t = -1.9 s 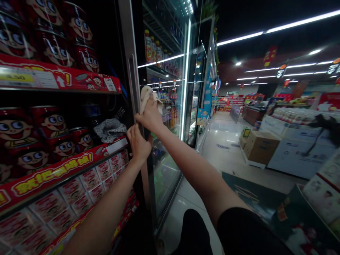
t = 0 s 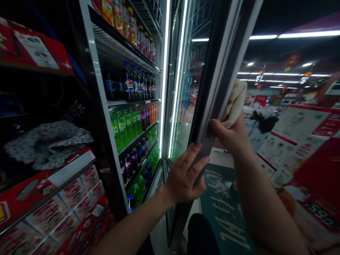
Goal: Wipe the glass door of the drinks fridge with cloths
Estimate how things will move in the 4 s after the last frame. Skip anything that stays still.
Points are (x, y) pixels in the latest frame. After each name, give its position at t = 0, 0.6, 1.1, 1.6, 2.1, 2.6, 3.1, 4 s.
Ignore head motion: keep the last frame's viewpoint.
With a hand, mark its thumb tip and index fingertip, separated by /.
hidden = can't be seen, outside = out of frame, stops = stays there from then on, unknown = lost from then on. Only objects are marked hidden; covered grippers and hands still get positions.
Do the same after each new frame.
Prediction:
cream cloth: (235, 103) (273, 118) (240, 137) (209, 155) (197, 137) (203, 123) (212, 125) (210, 126)
glass fridge door: (195, 117) (210, 117) (212, 115) (211, 113) (210, 111) (212, 107) (213, 117) (209, 120)
left hand: (201, 176)/(209, 158) (222, 181)/(233, 161) (224, 183)/(235, 158) unknown
right hand: (211, 120)/(221, 103) (247, 125)/(255, 120) unknown

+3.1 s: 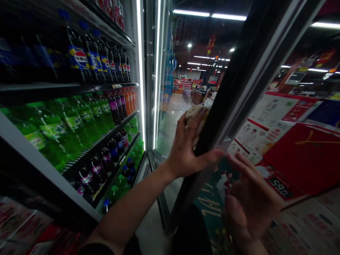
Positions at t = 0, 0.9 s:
glass fridge door: (197, 106) (203, 113)
right hand: (230, 190)/(245, 165) (196, 252)/(200, 235)

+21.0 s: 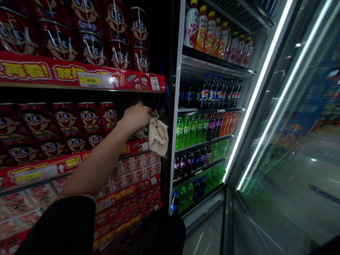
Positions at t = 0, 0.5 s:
grey dotted cloth: (141, 130) (142, 121)
left hand: (148, 115)/(151, 114) (136, 104)/(138, 94)

